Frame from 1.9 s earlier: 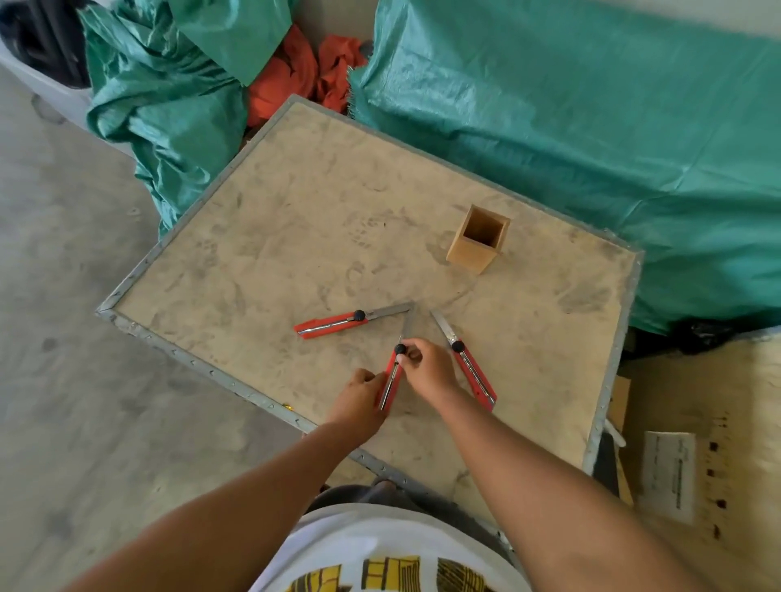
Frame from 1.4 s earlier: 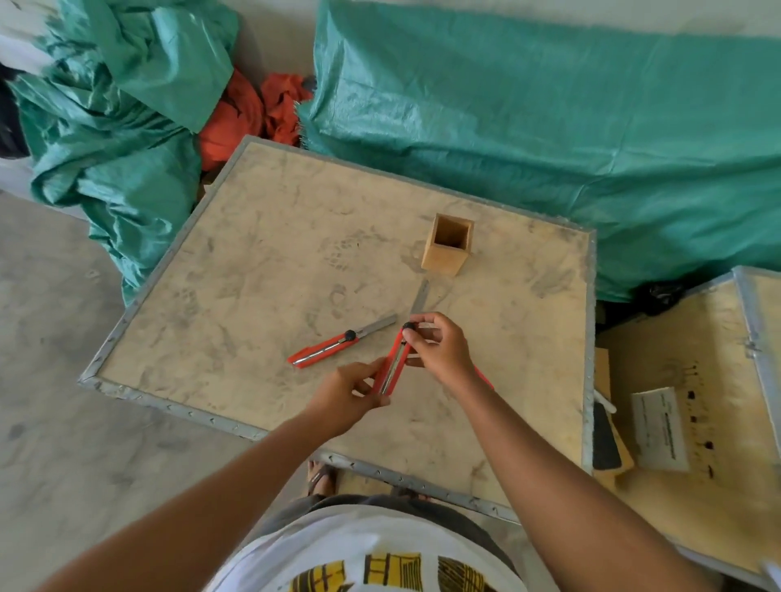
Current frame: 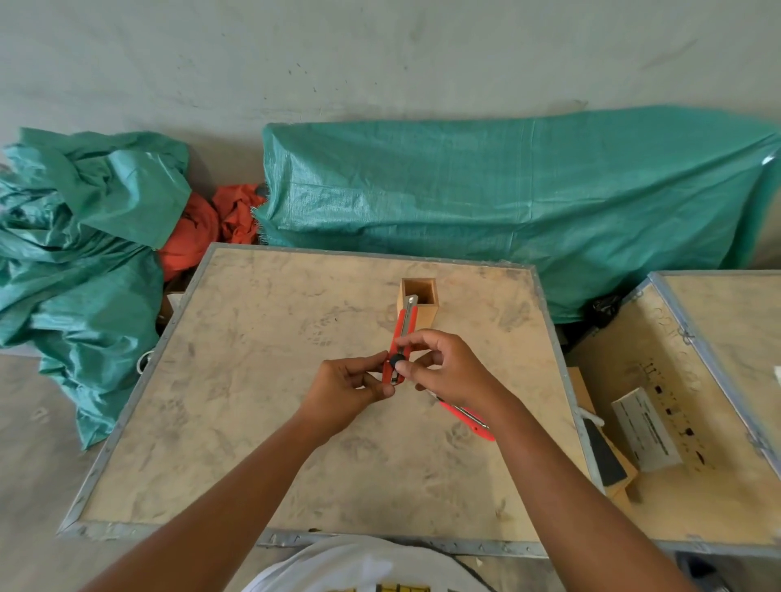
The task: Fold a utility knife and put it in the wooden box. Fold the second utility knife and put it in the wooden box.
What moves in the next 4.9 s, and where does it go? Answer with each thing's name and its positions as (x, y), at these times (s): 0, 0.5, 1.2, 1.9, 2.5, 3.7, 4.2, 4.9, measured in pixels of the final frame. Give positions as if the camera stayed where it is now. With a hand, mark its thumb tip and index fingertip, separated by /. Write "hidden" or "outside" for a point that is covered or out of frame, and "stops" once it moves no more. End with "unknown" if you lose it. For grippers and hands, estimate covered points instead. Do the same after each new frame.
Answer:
red utility knife: (402, 341) (432, 325) (442, 260) (428, 286) (427, 278) stops
red utility knife: (330, 427) (330, 427) (330, 427) (330, 427) (330, 427) (337, 403) (372, 344) (426, 291)
left hand: (390, 391)/(390, 356) (421, 381)/(422, 344) (426, 310)/(412, 281) (418, 304)/(400, 284) (386, 317)/(373, 304) (316, 427)/(318, 401) (354, 390)/(352, 356) (430, 342)/(420, 309)
right hand: (397, 364)/(395, 348) (422, 353)/(426, 342) (446, 270)/(441, 256) (436, 282)/(433, 271) (416, 312)/(414, 298) (345, 376)/(347, 368) (380, 315)/(375, 303) (438, 312)/(425, 302)

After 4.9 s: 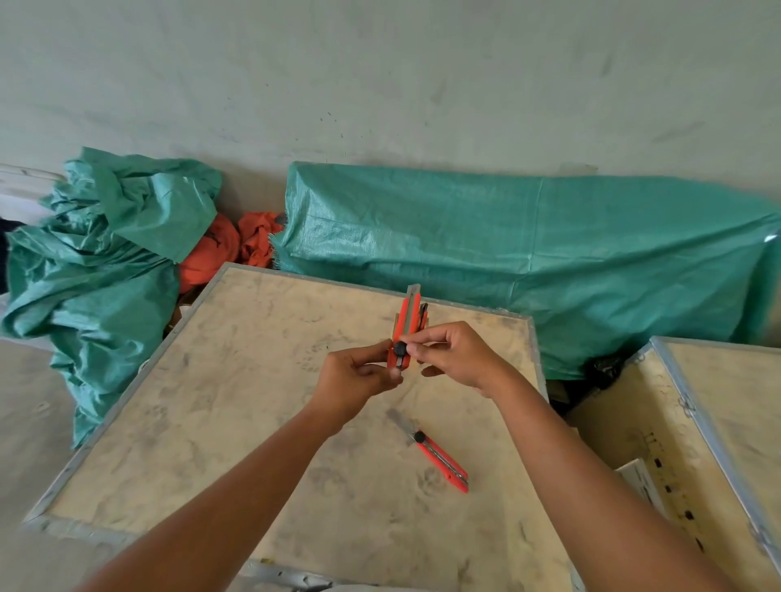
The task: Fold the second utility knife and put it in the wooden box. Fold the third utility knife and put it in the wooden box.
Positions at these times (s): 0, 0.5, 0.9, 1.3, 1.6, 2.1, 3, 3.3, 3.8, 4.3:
red utility knife: (405, 328) (394, 324) (391, 321) (396, 319) (406, 318) (426, 302) (415, 320) stops
left hand: (398, 377)/(394, 345) (391, 376)/(386, 340) (386, 373)/(382, 335) (389, 372)/(385, 333) (394, 365)/(394, 331) (409, 338)/(404, 316) (405, 340)/(395, 322) (403, 345)/(385, 328) (409, 436)/(401, 415) (399, 440)/(410, 423)
right hand: (410, 349)/(399, 338) (393, 344)/(394, 333) (386, 343)/(393, 334) (387, 343)/(405, 345) (414, 324)/(408, 316) (431, 306)/(425, 290) (421, 321)/(413, 310) (434, 336)/(428, 326) (438, 445)/(430, 437) (437, 441)/(420, 431)

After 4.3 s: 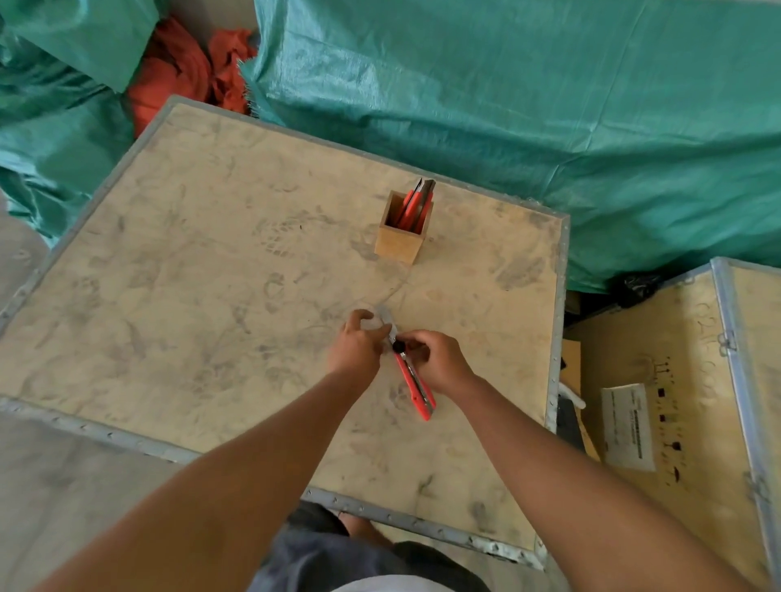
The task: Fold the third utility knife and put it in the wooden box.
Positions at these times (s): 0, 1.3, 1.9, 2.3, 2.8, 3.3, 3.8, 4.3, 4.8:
red utility knife: (412, 378) (349, 261) (309, 229) (326, 229) (348, 215) (365, 218) (402, 209) (446, 176) (423, 205)
left hand: (375, 346)/(391, 329) (319, 314)/(327, 275) (280, 290)/(292, 250) (289, 287)/(304, 256) (314, 272)/(327, 245) (337, 281)/(347, 252) (372, 261)/(380, 235) (405, 219)/(396, 184) (400, 233)/(399, 206)
right hand: (419, 355)/(401, 341) (374, 218)/(371, 205) (309, 263)/(297, 238) (312, 265)/(303, 246) (332, 251)/(328, 230) (343, 256)/(353, 246) (406, 223)/(403, 198) (444, 193)/(442, 175) (423, 228)/(420, 209)

